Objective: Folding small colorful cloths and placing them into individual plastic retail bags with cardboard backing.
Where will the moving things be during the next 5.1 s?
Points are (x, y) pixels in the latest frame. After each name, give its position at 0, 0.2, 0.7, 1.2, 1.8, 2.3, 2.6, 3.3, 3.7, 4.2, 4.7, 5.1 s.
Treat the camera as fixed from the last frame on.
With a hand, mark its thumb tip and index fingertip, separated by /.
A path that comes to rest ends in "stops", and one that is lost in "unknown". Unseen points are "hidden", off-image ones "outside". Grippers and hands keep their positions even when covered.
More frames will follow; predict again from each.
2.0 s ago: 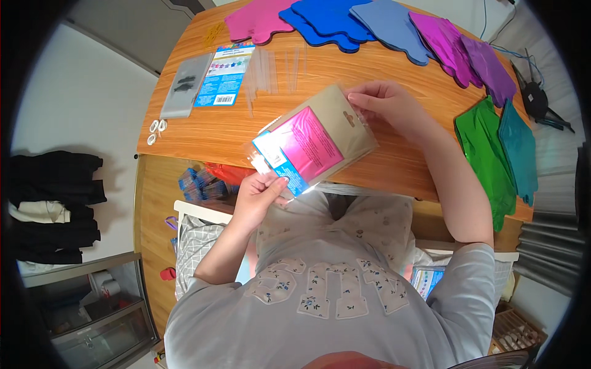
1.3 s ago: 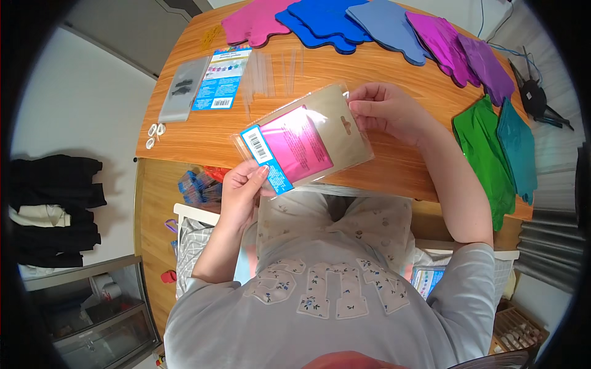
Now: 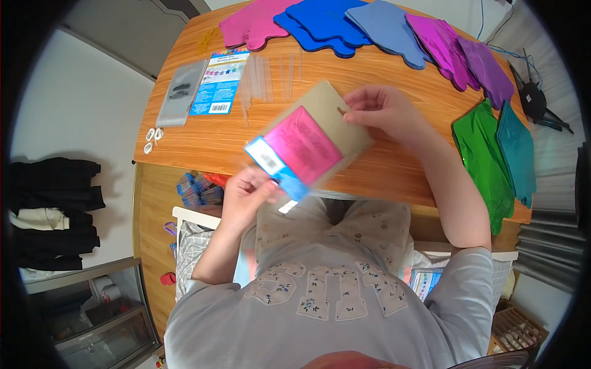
clear retail bag with cardboard backing and folded pink sheets: (308, 143) (353, 143) (364, 128) (364, 127) (364, 127) (364, 127) (364, 127) (362, 126) (363, 122) (364, 121) (364, 122) (370, 129)
clear plastic straw: (290, 76) (290, 76) (290, 76) (290, 76) (292, 78) (295, 81) (296, 82) (394, 59) (388, 171) (398, 165) (403, 155) hidden
left hand: (270, 184)/(271, 179) (276, 169)/(274, 159) (252, 119)/(240, 77) (252, 111)/(254, 70) (300, 84)/(308, 69) (297, 83)/(303, 78) (303, 80)/(313, 79) (368, 161)/(387, 127) (367, 157)/(380, 132) (373, 156)/(386, 134) (376, 170)/(397, 144) (364, 190)/(397, 170)
right hand: (347, 119)/(342, 107) (357, 103)/(357, 83) (341, 133)/(334, 99) (340, 133)/(333, 102) (355, 104)/(356, 95) (354, 100)/(354, 92) (355, 97)/(352, 86) (423, 87)/(412, 68) (406, 202)/(398, 184) (408, 194)/(405, 172) (407, 190)/(409, 161) (406, 170)/(406, 148)

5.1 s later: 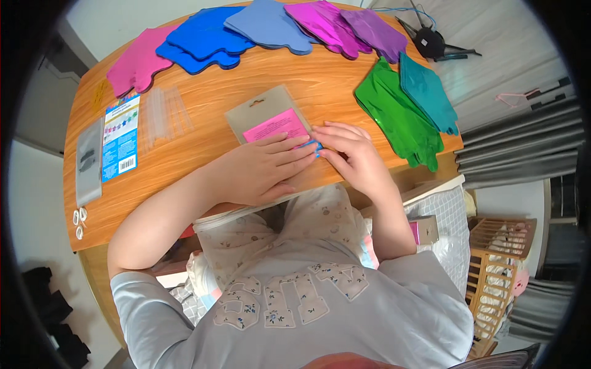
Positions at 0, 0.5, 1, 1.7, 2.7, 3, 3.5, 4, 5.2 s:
clear retail bag with cardboard backing and folded pink sheets: (275, 129) (276, 130) (277, 131) (277, 135) (277, 133) (276, 134) (279, 148) (277, 153) (273, 169)
right hand: (324, 153)/(316, 133) (324, 155)/(316, 142) (324, 151)/(320, 142) (328, 154)/(322, 148) (323, 154)/(322, 150) (320, 155)/(321, 150) (289, 202)/(286, 194) (292, 214)/(286, 204) (283, 233)/(280, 229)

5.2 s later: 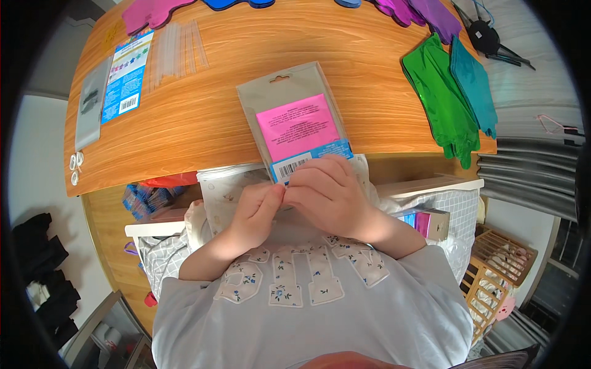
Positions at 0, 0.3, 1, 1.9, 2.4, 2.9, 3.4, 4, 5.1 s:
clear retail bag with cardboard backing and folded pink sheets: (294, 124) (286, 121) (289, 127) (283, 122) (277, 120) (288, 131) (286, 126) (293, 129) (355, 135)
left hand: (277, 186)/(297, 198) (273, 185)/(291, 199) (278, 192)/(288, 210) (270, 186)/(265, 156) (281, 187)/(282, 157) (275, 193)/(279, 164) (266, 182)/(267, 163) (236, 169)/(230, 135) (321, 217)/(322, 180)
right hand: (293, 200)/(290, 195) (293, 211)/(295, 203) (294, 211)/(292, 208) (348, 186)/(331, 152) (341, 172)/(327, 139) (327, 188)/(322, 165) (328, 173)/(323, 161) (331, 176)/(325, 161) (343, 209)/(333, 187)

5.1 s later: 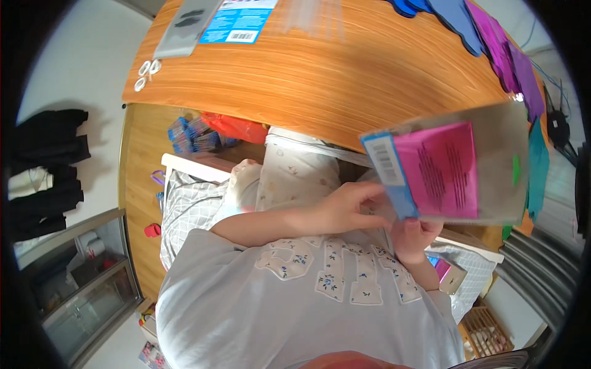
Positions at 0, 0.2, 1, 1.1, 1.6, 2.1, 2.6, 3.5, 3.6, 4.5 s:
clear retail bag with cardboard backing and folded pink sheets: (445, 168) (410, 160) (423, 144) (422, 143) (418, 149) (424, 153) (422, 157) (421, 157) (420, 158) (414, 153)
left hand: (384, 226)/(395, 193) (371, 214)/(375, 205) (195, 144)/(197, 141) (191, 140)/(189, 139) (194, 122)/(197, 120) (210, 109)/(207, 107) (208, 118)/(209, 117) (211, 119)/(211, 112) (209, 121)/(207, 110) (224, 128)/(214, 119)
right hand: (410, 227)/(407, 204) (387, 209)/(385, 208) (415, 193)/(413, 193) (412, 192)/(409, 192) (409, 196)/(407, 193) (412, 202)/(411, 195) (409, 204)/(408, 198) (410, 205)/(409, 198) (409, 206)/(408, 201) (407, 203)/(404, 198)

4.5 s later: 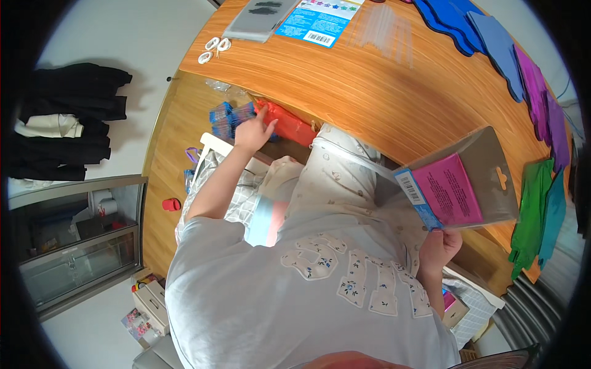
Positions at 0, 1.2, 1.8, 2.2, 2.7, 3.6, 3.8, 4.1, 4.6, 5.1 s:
clear retail bag with cardboard backing and folded pink sheets: (456, 183) (443, 313) (448, 313) (448, 313) (448, 313) hidden hidden hidden hidden hidden
left hand: (277, 121)/(267, 110) (266, 101)/(262, 95) (278, 109)/(272, 103) (179, 297)/(225, 278) (138, 344)/outside outside outside outside outside outside
right hand: (436, 229)/(434, 224) (430, 320)/(435, 318) (432, 293)/(440, 293) (438, 271)/(443, 264) (430, 248)/(426, 246) outside outside outside unknown

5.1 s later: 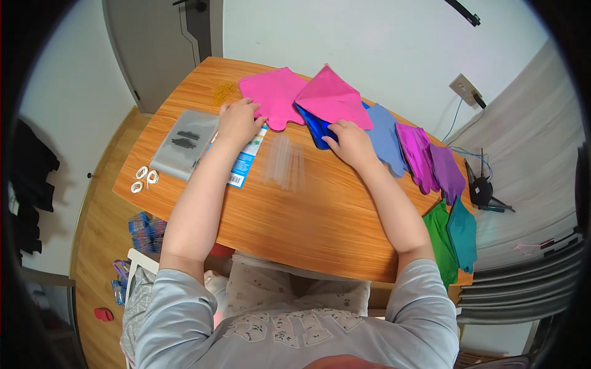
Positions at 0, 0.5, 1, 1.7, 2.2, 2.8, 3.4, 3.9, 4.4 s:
pink star-shaped foil sheet: (332, 100) (336, 107) (335, 104) (339, 103) (417, 78) (381, 118) (398, 129) (387, 130) (390, 128)
royal blue star-shaped foil sheet: (317, 125) (322, 123) (324, 119) (331, 112) (404, 93) (419, 146) (428, 152) stops
pale blue star-shaped foil sheet: (385, 137) (385, 137) (385, 137) (385, 137) (385, 137) (385, 137) (377, 133) (364, 135) (369, 131)
left hand: (264, 114)/(258, 103) (317, 152)/(308, 149) (321, 139)/(320, 127) (324, 143)/(327, 129) (327, 143)/(322, 134) (326, 144)/(322, 134) (326, 144)/(323, 133) (339, 154)/(339, 139) (374, 163)/(376, 144)
right hand: (327, 138)/(333, 130) (330, 135)/(333, 134) (325, 131)/(331, 130) (336, 121)/(336, 125) (424, 91)/(423, 94) (381, 155)/(378, 149) (387, 140)/(390, 148) (373, 154)/(377, 151) (383, 147)/(384, 149)

